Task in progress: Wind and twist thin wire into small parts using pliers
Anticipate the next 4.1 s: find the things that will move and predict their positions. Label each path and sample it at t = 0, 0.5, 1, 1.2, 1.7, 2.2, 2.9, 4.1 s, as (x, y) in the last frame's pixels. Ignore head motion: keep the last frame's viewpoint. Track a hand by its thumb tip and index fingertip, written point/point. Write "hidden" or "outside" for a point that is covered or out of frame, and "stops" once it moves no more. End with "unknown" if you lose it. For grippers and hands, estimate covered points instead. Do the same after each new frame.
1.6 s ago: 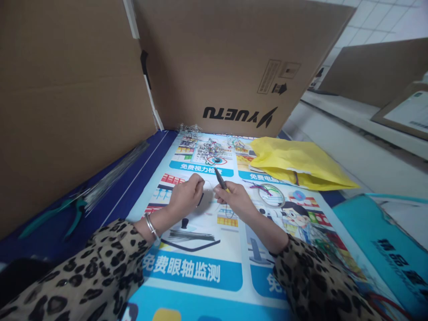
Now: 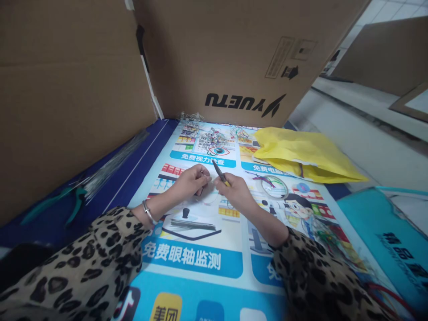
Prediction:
yellow-handled pliers: (221, 176) (196, 223) (193, 230) (194, 229) (200, 218) (208, 206) (215, 192) (225, 179)
small twisted wire part: (208, 177) (207, 176) (211, 181) (211, 182) (212, 183) (212, 184) (209, 179) (215, 182)
thin silver wire strand: hidden hidden hidden hidden (190, 221) (198, 211) (205, 199) (217, 188)
left hand: (212, 178)/(208, 177) (208, 175)/(206, 176) (211, 181)/(209, 183) (211, 183)/(210, 185) (212, 183)/(210, 188) (210, 184)/(209, 188) (208, 178)/(210, 181) (209, 183)/(214, 183)
right hand: (216, 181)/(217, 186) (198, 232)/(204, 223) (206, 227)/(205, 228) (208, 229)/(205, 229) (205, 225)/(202, 228) (209, 216)/(208, 221) (213, 207)/(214, 209) (221, 195)/(222, 193)

